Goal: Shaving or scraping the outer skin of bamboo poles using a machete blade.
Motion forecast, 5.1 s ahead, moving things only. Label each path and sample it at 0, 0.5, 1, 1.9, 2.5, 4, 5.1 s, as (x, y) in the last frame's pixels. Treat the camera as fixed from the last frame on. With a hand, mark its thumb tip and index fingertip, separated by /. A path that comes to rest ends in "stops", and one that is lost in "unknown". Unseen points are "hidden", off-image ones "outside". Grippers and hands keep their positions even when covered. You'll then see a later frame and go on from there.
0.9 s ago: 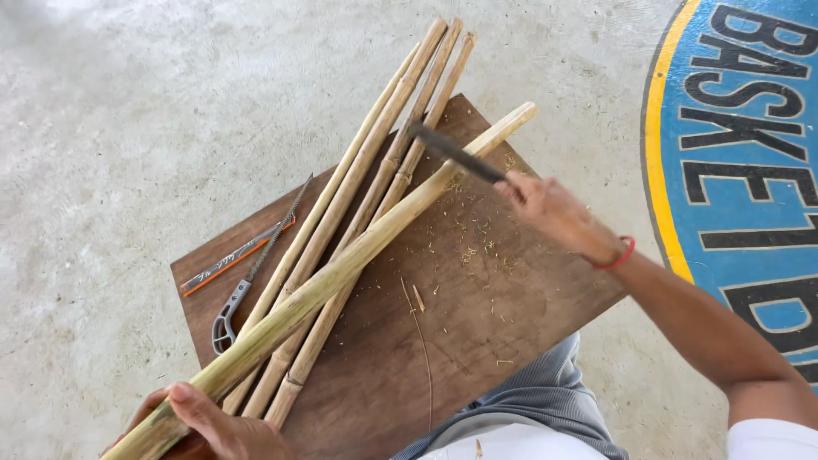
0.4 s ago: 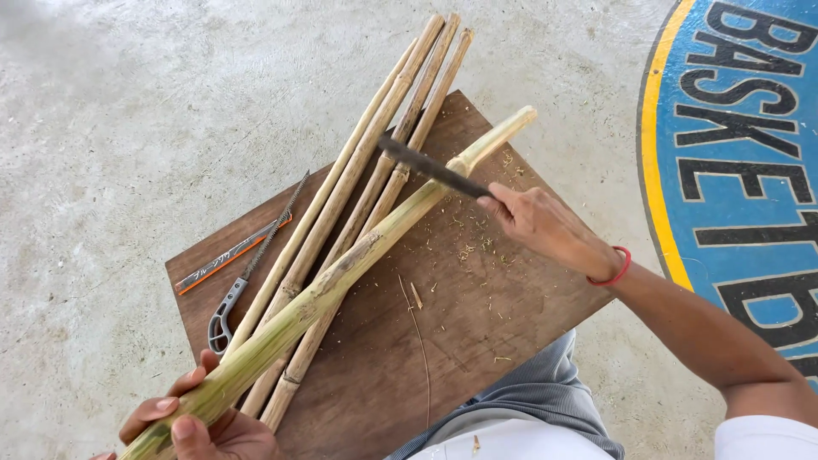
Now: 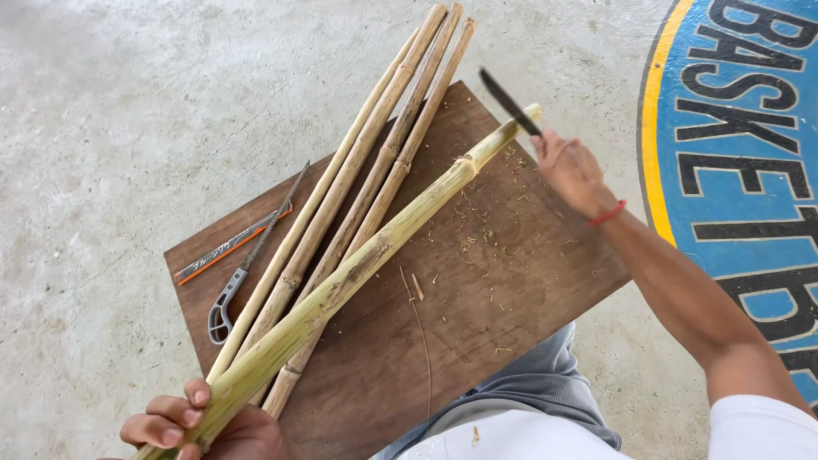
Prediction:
dark-bladed machete: (515, 110) (483, 132) (466, 139) (481, 128) (524, 101) (465, 129) (446, 133)
left hand: (177, 433)/(171, 446) (195, 420)/(153, 453) (199, 414)/(166, 451) (181, 415)/(142, 446) (172, 423)/(141, 457) outside/(149, 420) outside/(188, 446)
right hand: (535, 139)/(543, 156) (520, 165)/(520, 167) (498, 167)/(505, 181) (502, 163)/(507, 179) (539, 132)/(546, 150) (486, 166)/(495, 181) (477, 167)/(487, 174)

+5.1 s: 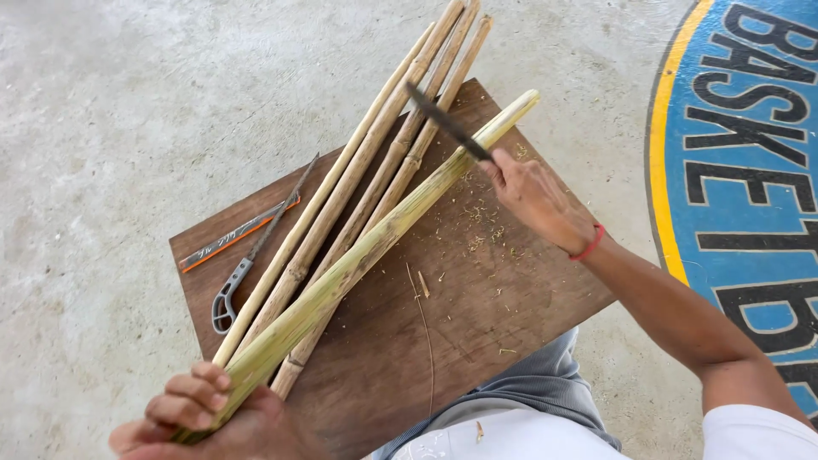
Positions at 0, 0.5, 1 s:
pale green bamboo pole: (350, 264) (351, 267) (361, 277)
dark-bladed machete: (458, 132) (469, 135) (494, 123)
left hand: outside/(191, 433) (135, 459)/(194, 433) outside/(193, 440)
right hand: (487, 167)/(496, 175) (500, 164)/(510, 179) (517, 153)/(523, 163)

